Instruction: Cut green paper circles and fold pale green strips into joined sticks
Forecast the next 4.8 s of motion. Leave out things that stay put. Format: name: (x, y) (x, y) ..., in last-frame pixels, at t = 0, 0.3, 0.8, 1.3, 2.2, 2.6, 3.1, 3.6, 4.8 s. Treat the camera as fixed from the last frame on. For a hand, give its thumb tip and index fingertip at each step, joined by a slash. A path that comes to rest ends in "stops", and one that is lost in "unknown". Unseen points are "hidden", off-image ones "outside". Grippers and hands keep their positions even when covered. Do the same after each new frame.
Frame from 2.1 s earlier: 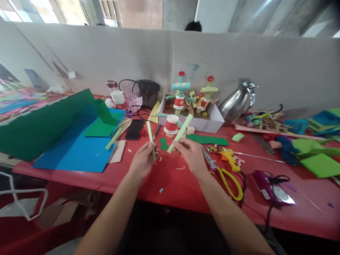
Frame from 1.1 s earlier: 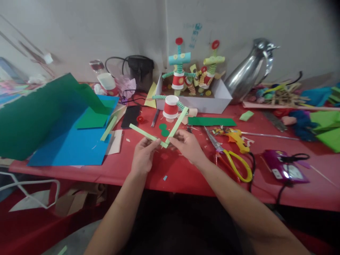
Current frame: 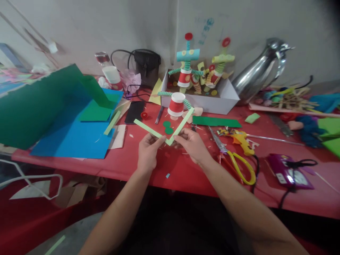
pale green paper strip: (152, 132) (152, 132) (152, 132) (152, 132) (160, 133) stops
pale green paper strip: (181, 126) (180, 127) (179, 126) (180, 125) (186, 122) (186, 120) (186, 124) (178, 131) (173, 159)
left hand: (166, 137)/(163, 134) (166, 137)/(163, 135) (167, 138)/(163, 134) (169, 139)/(164, 135) (179, 138)/(174, 135) (179, 139)/(174, 135) (178, 138)/(172, 135) (178, 139)/(171, 136) (180, 141)/(172, 135)
right hand: (172, 136)/(175, 136) (172, 136)/(175, 137) (171, 141)/(174, 135) (172, 141)/(174, 135) (180, 140)/(182, 139) (179, 140)/(182, 140) (179, 140)/(180, 138) (181, 136)/(180, 139) (180, 139)/(180, 140)

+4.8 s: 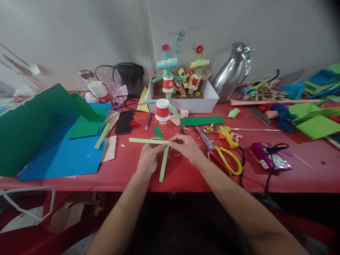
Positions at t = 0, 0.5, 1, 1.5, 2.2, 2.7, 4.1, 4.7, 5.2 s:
pale green paper strip: (148, 141) (147, 139) (146, 140) (166, 144) (185, 137) (185, 134) (177, 129) (181, 132) (181, 133)
pale green paper strip: (164, 163) (165, 161) (172, 162) (173, 163) (172, 161) (176, 160) (173, 159) (168, 136) (156, 128)
left hand: (168, 145)/(161, 140) (168, 142)/(162, 140) (167, 141)/(164, 136) (170, 144)/(167, 139) (167, 141)/(165, 139) (167, 143)/(165, 142) (163, 141)/(161, 138) stops
right hand: (168, 143)/(169, 144) (168, 143)/(168, 144) (170, 139)/(173, 143) (168, 141)/(172, 144) (168, 144)/(169, 144) (167, 143)/(168, 144) (168, 144)/(161, 142) (167, 143)/(167, 142) (166, 145)/(168, 144)

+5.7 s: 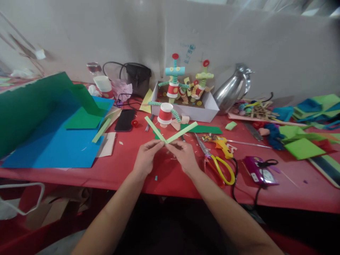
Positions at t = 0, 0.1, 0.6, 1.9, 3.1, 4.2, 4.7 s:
pale green paper strip: (182, 132) (182, 133) (179, 133) (170, 129) (169, 129) (164, 164) (166, 158)
pale green paper strip: (155, 130) (153, 131) (149, 137) (151, 143) stops
right hand: (166, 144)/(165, 145) (166, 145)/(166, 145) (167, 146)/(167, 147) (168, 148)/(170, 152) (167, 149)/(168, 143) (166, 147)/(166, 144) (165, 146)/(164, 144)

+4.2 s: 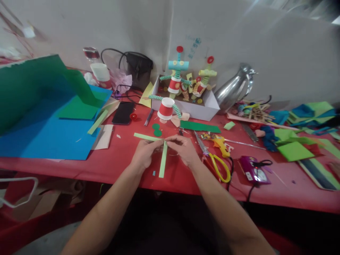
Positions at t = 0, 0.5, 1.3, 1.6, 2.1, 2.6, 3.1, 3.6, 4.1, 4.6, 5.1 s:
pale green paper strip: (163, 159) (166, 153) (174, 158) (173, 159) (167, 156) (173, 153) (174, 154) (174, 156) (167, 154) (168, 151) (162, 131)
pale green paper strip: (149, 138) (149, 139) (152, 145) (165, 147) (176, 144) (182, 135) (182, 135) (183, 135) (176, 132) (178, 133) (180, 134)
left hand: (166, 141)/(164, 142) (165, 139)/(164, 137) (170, 143)/(169, 137) (168, 143)/(167, 138) (167, 140)/(166, 136) (167, 139)/(165, 135) (167, 140)/(166, 136) (167, 139)/(165, 139) (164, 137)/(162, 135) (165, 138)/(163, 135) (167, 141)/(166, 137)

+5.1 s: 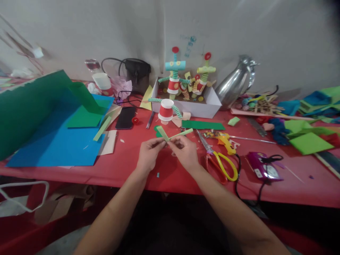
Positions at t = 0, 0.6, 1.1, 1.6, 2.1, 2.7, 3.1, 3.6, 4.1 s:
pale green paper strip: (163, 133) (158, 126) (158, 135) (160, 129) (160, 130) (158, 131) (157, 131) (156, 133) (156, 140)
pale green paper strip: (181, 134) (181, 133) (182, 133) (183, 132) (179, 132) (169, 142) (158, 148) (167, 140) (171, 141)
right hand: (168, 142)/(170, 142) (169, 140)/(169, 141) (169, 141)/(168, 141) (171, 140)/(171, 143) (170, 140)/(169, 141) (168, 143)/(164, 141) (168, 150)/(162, 142) (168, 141)/(167, 138) (172, 141)/(169, 142)

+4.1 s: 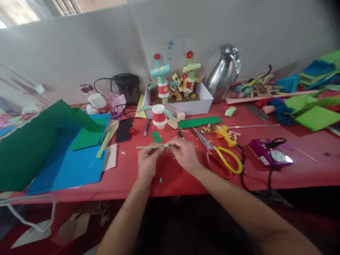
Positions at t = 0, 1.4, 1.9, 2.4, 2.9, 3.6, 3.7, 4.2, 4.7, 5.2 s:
pale green paper strip: (151, 147) (170, 147) (174, 144) (176, 141) (177, 133) (169, 135) (170, 136) (175, 136) (174, 140) (172, 142)
pale green paper strip: (166, 146) (169, 161) (171, 158) (172, 152) (175, 149) (169, 151) (170, 152) (165, 142) (164, 138) (169, 138)
left hand: (165, 148)/(163, 146) (165, 146)/(164, 144) (165, 144)/(164, 143) (165, 144)/(163, 140) (169, 141)/(168, 136) (163, 142)/(162, 141) (164, 142)/(162, 142) (165, 144)/(165, 142) (167, 145)/(166, 141) (163, 144)/(166, 141)
right hand: (167, 145)/(164, 147) (164, 147)/(164, 149) (166, 148)/(165, 148) (167, 144)/(165, 143) (169, 138)/(169, 142) (172, 142)/(167, 140) (170, 143)/(165, 143) (168, 142)/(167, 142) (169, 142)/(171, 136) (167, 145)/(167, 145)

